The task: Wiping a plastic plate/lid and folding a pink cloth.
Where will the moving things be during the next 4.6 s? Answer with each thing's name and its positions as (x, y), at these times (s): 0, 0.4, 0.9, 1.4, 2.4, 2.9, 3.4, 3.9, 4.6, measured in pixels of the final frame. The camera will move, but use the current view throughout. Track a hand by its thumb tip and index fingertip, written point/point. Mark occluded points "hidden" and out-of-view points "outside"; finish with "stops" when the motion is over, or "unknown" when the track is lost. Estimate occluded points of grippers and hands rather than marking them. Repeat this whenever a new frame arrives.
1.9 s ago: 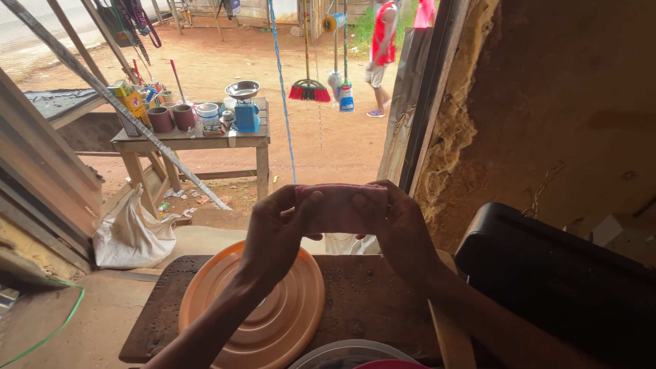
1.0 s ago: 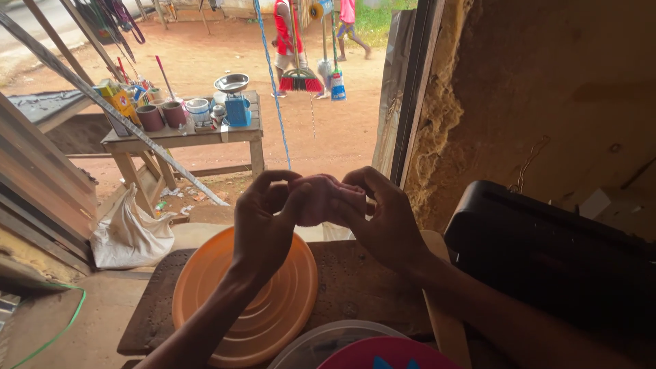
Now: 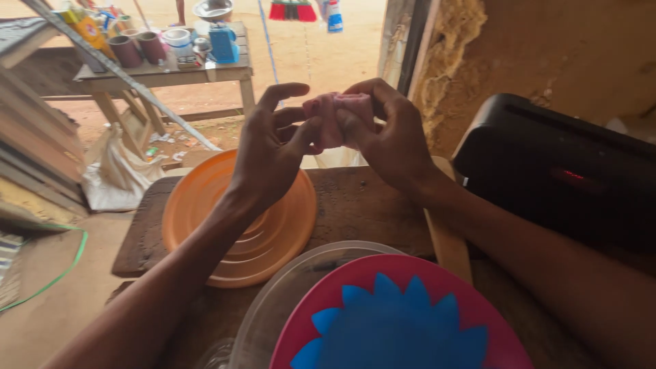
pink cloth: (337, 118) (324, 121) (334, 123) (324, 126) (325, 124) (327, 133) (326, 128) (323, 132) (319, 126)
left hand: (318, 123)/(306, 90) (317, 114)/(312, 103) (319, 118)/(315, 105) (309, 114)/(306, 100) (311, 117)/(307, 100) (300, 118)/(319, 113) (302, 119)/(316, 119) (309, 122)/(314, 117) (308, 120)/(305, 98)
right hand: (342, 114)/(345, 100) (327, 129)/(333, 105) (340, 119)/(341, 102) (332, 127)/(335, 109) (331, 124)/(333, 106) (329, 129)/(331, 112) (328, 129)/(333, 110) (325, 129)/(329, 109) (324, 124)/(329, 107)

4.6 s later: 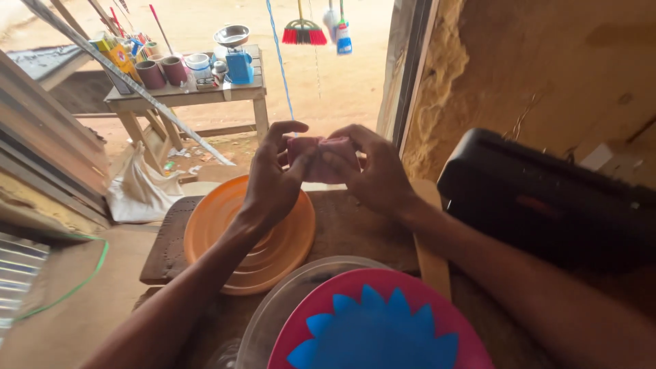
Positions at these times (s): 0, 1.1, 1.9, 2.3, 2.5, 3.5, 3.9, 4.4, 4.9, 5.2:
pink cloth: (322, 158) (342, 155) (328, 154) (328, 150) (333, 149) (344, 146) (325, 159) (336, 156) (355, 157) (331, 186)
orange plastic lid: (249, 234) (249, 234) (281, 185) (288, 137) (301, 141) (302, 162) (298, 153) stops
left hand: (313, 153)/(310, 134) (297, 141)/(315, 147) (272, 146)/(252, 142) (261, 131)/(257, 135) (292, 153)/(284, 148) (263, 137)/(278, 122) (254, 133)/(268, 115) (246, 133)/(258, 116) stops
right hand: (326, 157)/(331, 142) (336, 162)/(338, 133) (327, 163)/(331, 139) (327, 156)/(340, 133) (332, 151)/(341, 132) (340, 150)/(342, 136) (330, 170)/(324, 153) (333, 164)/(328, 154) (348, 157)/(346, 151) (336, 181)/(328, 172)

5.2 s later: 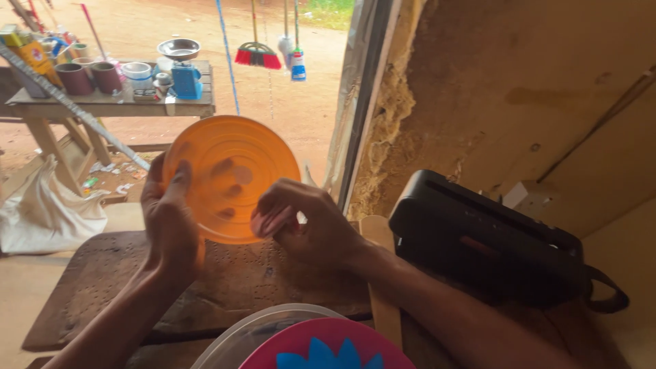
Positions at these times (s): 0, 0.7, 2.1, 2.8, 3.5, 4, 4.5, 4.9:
pink cloth: (270, 220) (295, 182) (290, 171) (283, 201) (269, 209) (259, 199) (230, 192) (251, 209)
orange plastic lid: (232, 179) (230, 188) (221, 180) (230, 234) (208, 277) stops
left hand: (178, 159)/(189, 144) (180, 166)/(184, 152) (168, 161)/(161, 140) (192, 187)/(196, 172) (234, 193)/(232, 202) (258, 215)/(252, 176) (218, 199)/(232, 183) (247, 213)/(245, 216)
right hand: (275, 215)/(266, 206) (291, 185)/(285, 173) (287, 176)/(289, 161) (282, 194)/(286, 194) (269, 204)/(269, 200) (271, 196)/(263, 187) (263, 202)/(252, 174) (258, 216)/(251, 185)

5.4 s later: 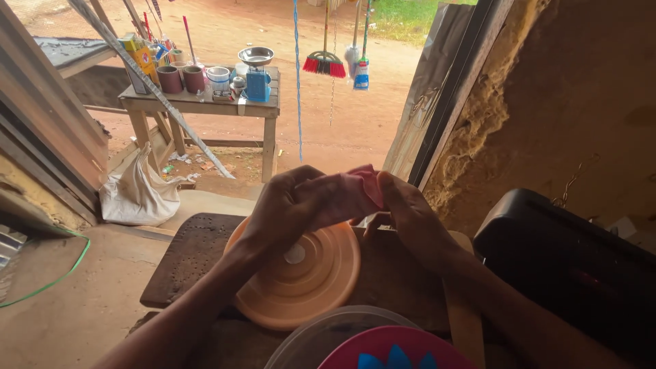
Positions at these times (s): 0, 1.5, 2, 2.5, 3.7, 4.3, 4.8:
pink cloth: (343, 195) (334, 202) (331, 210) (338, 199) (347, 190) (340, 195) (352, 202)
left hand: (333, 189)/(333, 186) (328, 179)/(329, 193) (327, 179)/(326, 183) (323, 178)/(326, 175) (341, 196)/(334, 176) (320, 170)/(325, 174) (329, 177)/(327, 175)
right hand: (383, 177)/(352, 185) (354, 202)/(342, 188) (350, 211)/(338, 190) (348, 211)/(344, 186) (352, 201)/(362, 197) (351, 217)/(351, 201) (346, 218)/(358, 161)

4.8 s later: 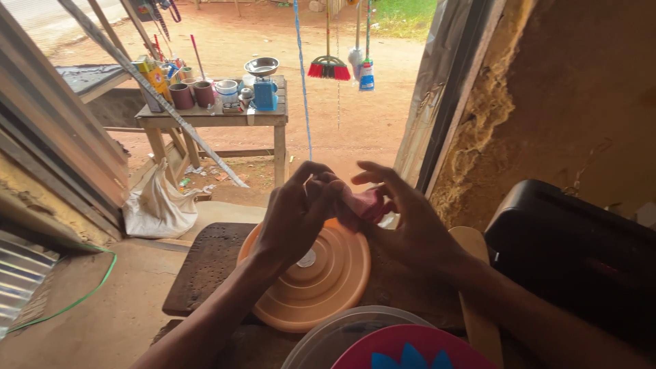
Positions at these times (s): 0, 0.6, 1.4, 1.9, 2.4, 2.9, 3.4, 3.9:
pink cloth: (358, 205) (352, 202) (362, 188) (346, 192) (334, 180) (315, 178) (336, 245) (333, 252)
left hand: (334, 182)/(332, 179) (323, 172)/(329, 195) (359, 214)/(340, 164) (327, 184)/(330, 183) (322, 173)/(322, 184) (304, 179)/(293, 144) (349, 205)/(356, 205) (352, 206)/(357, 203)
right hand: (353, 221)/(362, 164) (356, 218)/(360, 170) (392, 175)/(373, 177) (375, 188)/(359, 183) (381, 184)/(371, 180) (369, 201)/(362, 194) (364, 208)/(367, 201) (368, 211)/(363, 212)

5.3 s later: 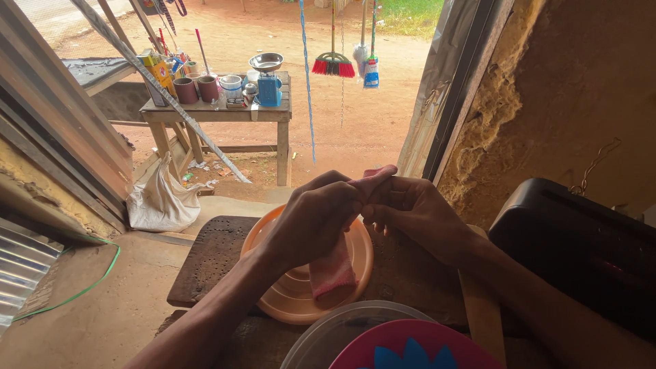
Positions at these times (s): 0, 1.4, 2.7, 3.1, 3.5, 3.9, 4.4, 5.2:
left hand: (356, 205)/(359, 202) (364, 201)/(384, 163) (361, 201)/(386, 166) (362, 199)/(387, 168) (361, 206)/(371, 185) (359, 200)/(384, 169) (363, 205)/(384, 168) (355, 207)/(373, 183)
right hand: (370, 212)/(363, 204) (377, 194)/(370, 192) (370, 207)/(363, 203) (370, 207)/(364, 204) (370, 205)/(364, 201) (369, 208)/(362, 205) stops

